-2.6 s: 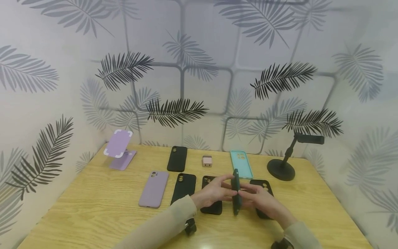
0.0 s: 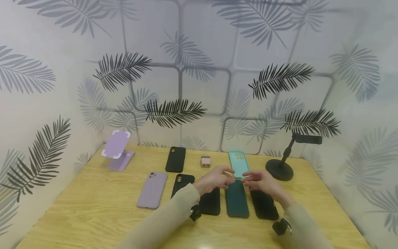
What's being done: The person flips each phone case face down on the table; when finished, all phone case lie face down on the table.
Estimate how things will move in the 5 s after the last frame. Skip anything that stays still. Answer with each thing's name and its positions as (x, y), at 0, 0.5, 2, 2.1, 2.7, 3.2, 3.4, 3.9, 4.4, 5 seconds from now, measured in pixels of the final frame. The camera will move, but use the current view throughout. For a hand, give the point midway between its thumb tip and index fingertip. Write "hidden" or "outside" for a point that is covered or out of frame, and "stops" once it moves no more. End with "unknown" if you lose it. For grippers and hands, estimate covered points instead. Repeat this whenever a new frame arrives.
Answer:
left hand: (233, 172) (233, 163) (232, 160) (233, 159) (237, 159) (235, 163) (234, 164) (233, 165) (232, 164) (240, 172)
right hand: (241, 175) (245, 168) (242, 163) (240, 162) (237, 159) (245, 161) (246, 164) (247, 166) (249, 165) (262, 175)

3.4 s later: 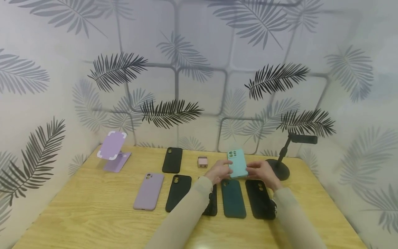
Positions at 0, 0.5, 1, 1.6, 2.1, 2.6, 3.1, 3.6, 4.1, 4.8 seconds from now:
left hand: (231, 164) (230, 165) (229, 164) (237, 172) (245, 184) (249, 187) (248, 183) (249, 182) (251, 183) (254, 190)
right hand: (243, 164) (244, 166) (246, 165) (258, 174) (261, 188) (261, 190) (261, 190) (258, 188) (255, 183) (259, 179)

